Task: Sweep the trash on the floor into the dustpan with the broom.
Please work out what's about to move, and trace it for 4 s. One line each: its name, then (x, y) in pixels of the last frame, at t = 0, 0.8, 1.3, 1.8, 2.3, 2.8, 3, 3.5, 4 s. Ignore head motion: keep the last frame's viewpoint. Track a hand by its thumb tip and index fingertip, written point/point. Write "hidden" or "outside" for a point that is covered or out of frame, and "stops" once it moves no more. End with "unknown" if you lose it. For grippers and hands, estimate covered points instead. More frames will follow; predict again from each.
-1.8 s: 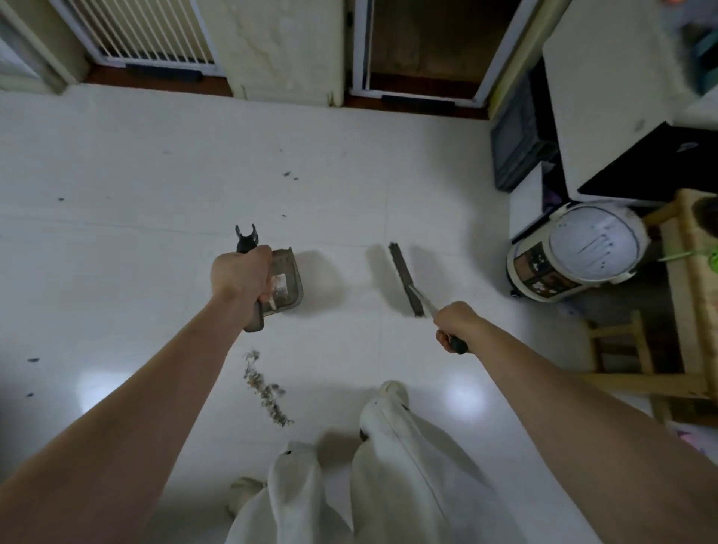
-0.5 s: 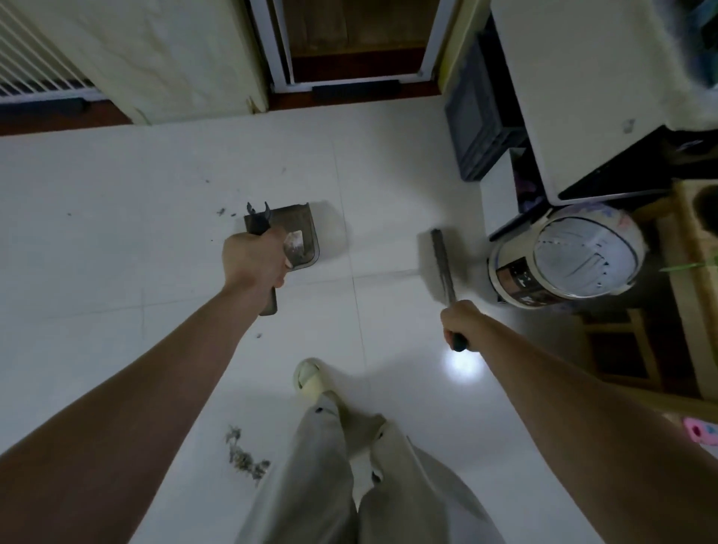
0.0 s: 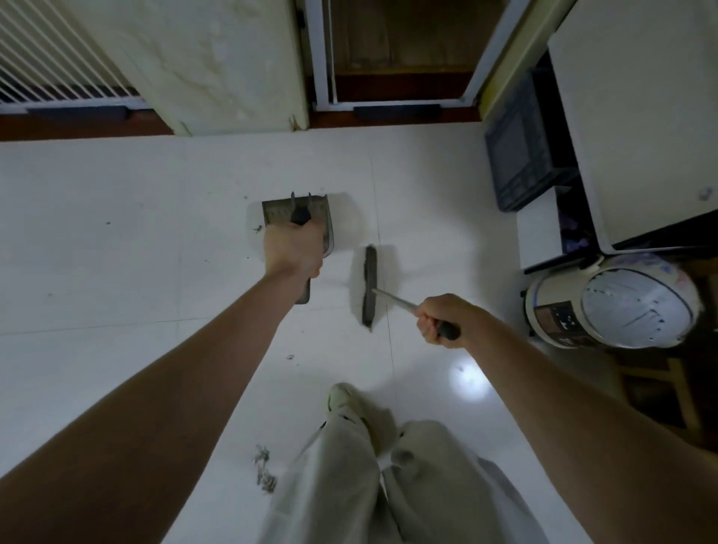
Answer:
gray long-handled dustpan: (298, 220) (360, 84) (383, 13) (348, 5) (232, 61) (179, 142) (178, 208) (177, 439) outside
black-bristled broom with metal handle: (375, 290) (421, 148) (473, 57) (398, 54) (308, 73) (275, 148) (284, 216) (278, 315) (255, 461)
left hand: (314, 226)/(308, 235) (367, 83)/(373, 80) (396, 28)/(401, 34) (346, 27)/(349, 22) (261, 79)/(265, 81) (210, 154)/(216, 161) (211, 223)/(218, 230) (216, 437)/(225, 447) outside
right hand: (421, 316)/(418, 321) (455, 174)/(449, 180) (462, 98)/(462, 105) (404, 95)/(400, 99) (328, 105)/(328, 112) (328, 182)/(327, 175) (340, 222)/(345, 226) (335, 323)/(334, 330) (319, 420)/(329, 437)

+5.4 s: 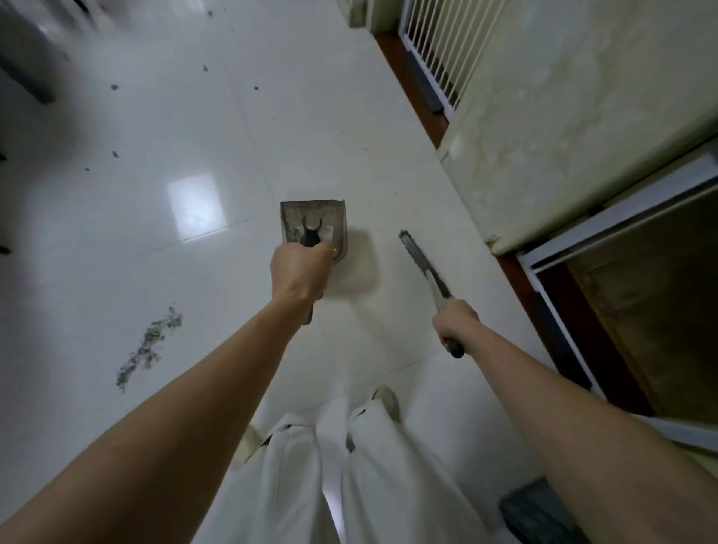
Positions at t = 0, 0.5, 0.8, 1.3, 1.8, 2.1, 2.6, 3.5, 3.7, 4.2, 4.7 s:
gray long-handled dustpan: (313, 230) (413, 229) (361, 244) (91, 294) outside outside (185, 80) (342, 20) (335, 16) (307, 10) outside
black-bristled broom with metal handle: (427, 271) (438, 302) (408, 309) (246, 375) (34, 368) (71, 301) (330, 143) (439, 103) (421, 91) (371, 85) (315, 106)
left hand: (326, 243)/(327, 260) (408, 249)/(403, 261) (355, 264)/(351, 268) (104, 311)/(99, 324) outside outside (197, 99)/(191, 102) (359, 38)/(361, 36) (351, 36)/(350, 29) (305, 19)/(309, 14) (253, 9)/(252, 9)
right hand: (444, 325)/(444, 331) (460, 374)/(455, 374) (441, 383)/(431, 381) (245, 432)/(248, 428) (98, 389)/(78, 392) (132, 343)/(114, 344) (325, 189)/(335, 189) (408, 122)/(407, 112) (395, 116)/(393, 110) (391, 131)/(385, 135) (341, 137)/(341, 150)

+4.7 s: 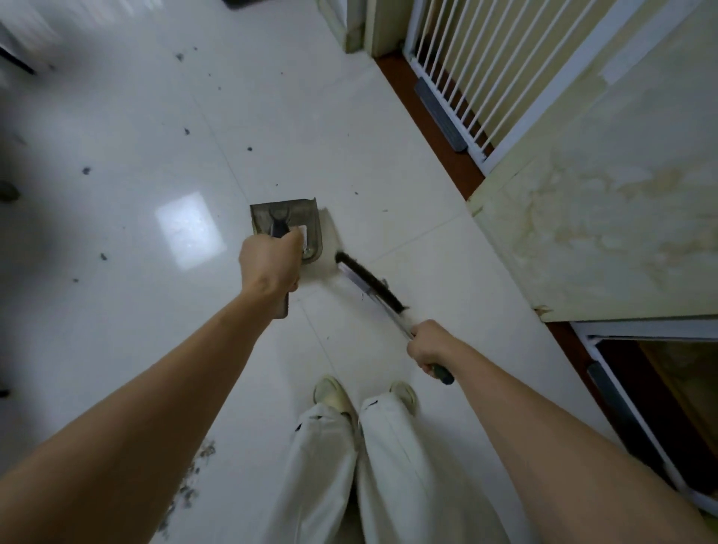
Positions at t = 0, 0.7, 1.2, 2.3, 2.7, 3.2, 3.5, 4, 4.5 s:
gray long-handled dustpan: (287, 229) (270, 272) (290, 325) outside outside outside outside outside outside
black-bristled broom with metal handle: (372, 290) (354, 318) (437, 298) (249, 486) outside outside outside outside outside
left hand: (297, 238)/(299, 249) (279, 283)/(284, 294) (294, 331)/(301, 343) outside outside outside outside outside outside
right hand: (418, 349)/(413, 347) (432, 358)/(423, 352) (480, 345)/(477, 349) (288, 521)/(274, 536) outside outside outside outside outside

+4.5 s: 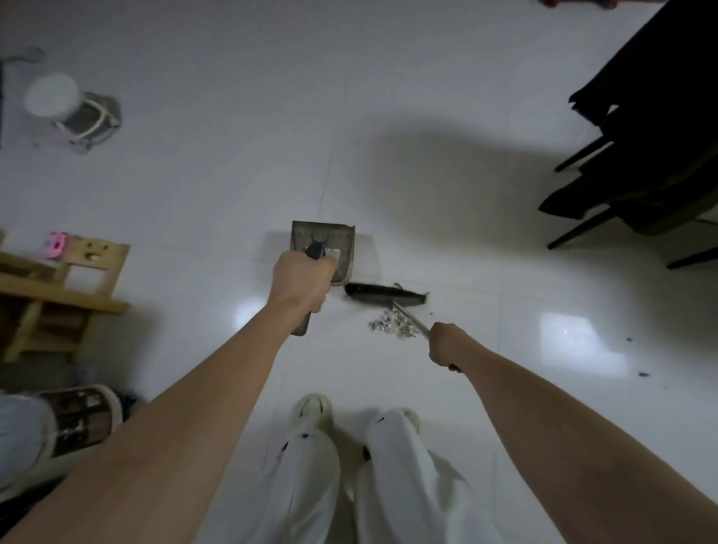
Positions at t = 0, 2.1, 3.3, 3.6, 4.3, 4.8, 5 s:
gray long-handled dustpan: (323, 250) (276, 380) (191, 428) (198, 439) (209, 526) (162, 478) (153, 474)
black-bristled broom with metal handle: (392, 299) (360, 364) (270, 417) (296, 411) (278, 475) (278, 476) (265, 475)
pile of small trash scraps: (394, 324) (363, 342) (276, 378) (266, 386) (275, 420) (237, 384) (237, 386)
left hand: (327, 264)/(319, 272) (279, 323)/(275, 315) (190, 366)/(178, 372) (184, 387)/(174, 394) (155, 506)/(145, 534) (154, 539)/(154, 532) (143, 515)/(144, 506)
right hand: (445, 349)/(439, 345) (390, 424)/(387, 425) (334, 492)/(342, 474) (348, 497)/(346, 492) outside/(334, 543) outside outside

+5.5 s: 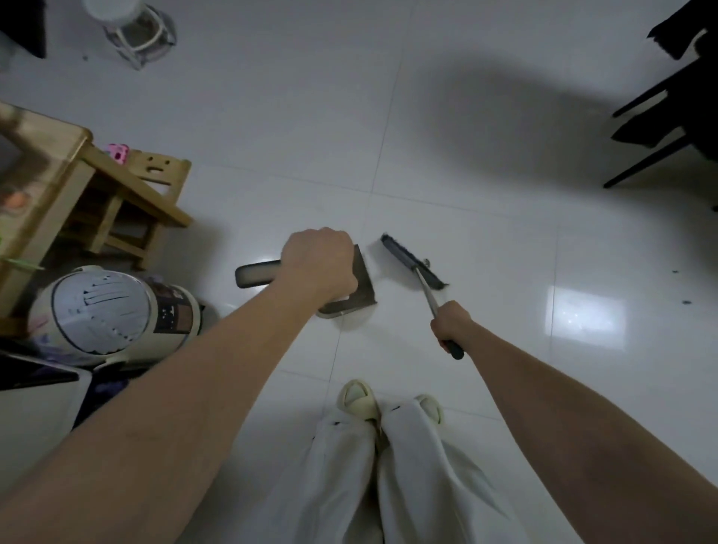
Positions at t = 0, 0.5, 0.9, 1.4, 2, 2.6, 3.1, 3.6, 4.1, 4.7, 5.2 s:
gray long-handled dustpan: (350, 292) (342, 316) (344, 327) (352, 327) (493, 309) outside outside outside outside outside outside
black-bristled broom with metal handle: (416, 268) (405, 278) (393, 278) (370, 302) (561, 291) outside outside outside outside outside outside
pile of small trash scraps: (349, 294) (335, 320) (335, 329) (344, 333) (485, 314) outside outside outside outside outside hidden
left hand: (337, 273)/(334, 266) (331, 273)/(329, 271) (339, 275)/(338, 277) (350, 272)/(349, 274) (479, 264)/(484, 271) outside outside outside outside outside outside
right hand: (444, 327)/(442, 331) (437, 335)/(433, 337) (445, 334)/(438, 333) (456, 353)/(448, 344) (610, 406)/(614, 415) outside outside outside outside outside outside

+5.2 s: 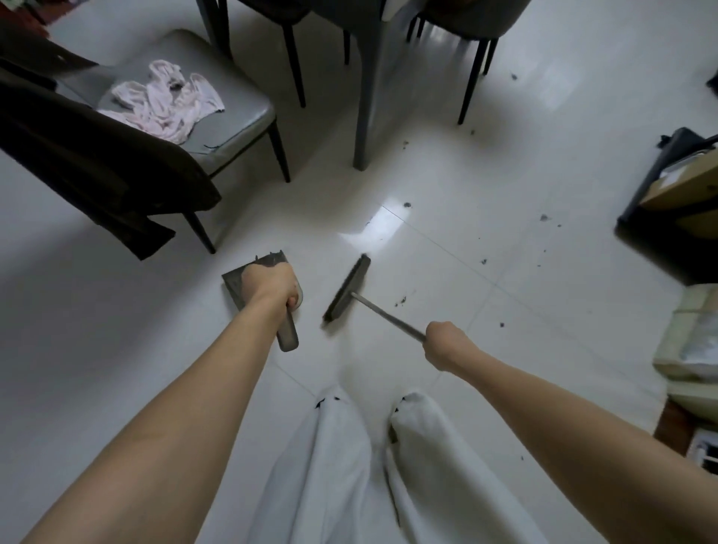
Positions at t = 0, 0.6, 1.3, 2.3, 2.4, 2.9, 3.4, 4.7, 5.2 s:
gray long-handled dustpan: (258, 287) (388, 312) (443, 297) (327, 198) (318, 179) (331, 130) (387, 140) (402, 88) (395, 75)
black-bristled broom with metal handle: (352, 293) (471, 317) (481, 336) (349, 159) (336, 144) (337, 130) (448, 159) (440, 60) (398, 64)
pile of small trash scraps: hidden hidden hidden hidden hidden (330, 134) hidden hidden (394, 77)
left hand: (277, 280)/(284, 277) (380, 304)/(388, 302) (430, 293)/(436, 290) (332, 195)/(339, 190) (348, 173)/(358, 172) (365, 129)/(373, 125) (385, 113)/(397, 109) (449, 66)/(443, 72) (444, 70)/(447, 67)
right hand: (437, 341)/(433, 341) (551, 357)/(539, 351) (565, 364)/(546, 360) (417, 199)/(408, 201) (403, 179)/(394, 181) (403, 152)/(395, 154) (507, 166)/(498, 175) (478, 119)/(468, 120) (438, 97)/(431, 101)

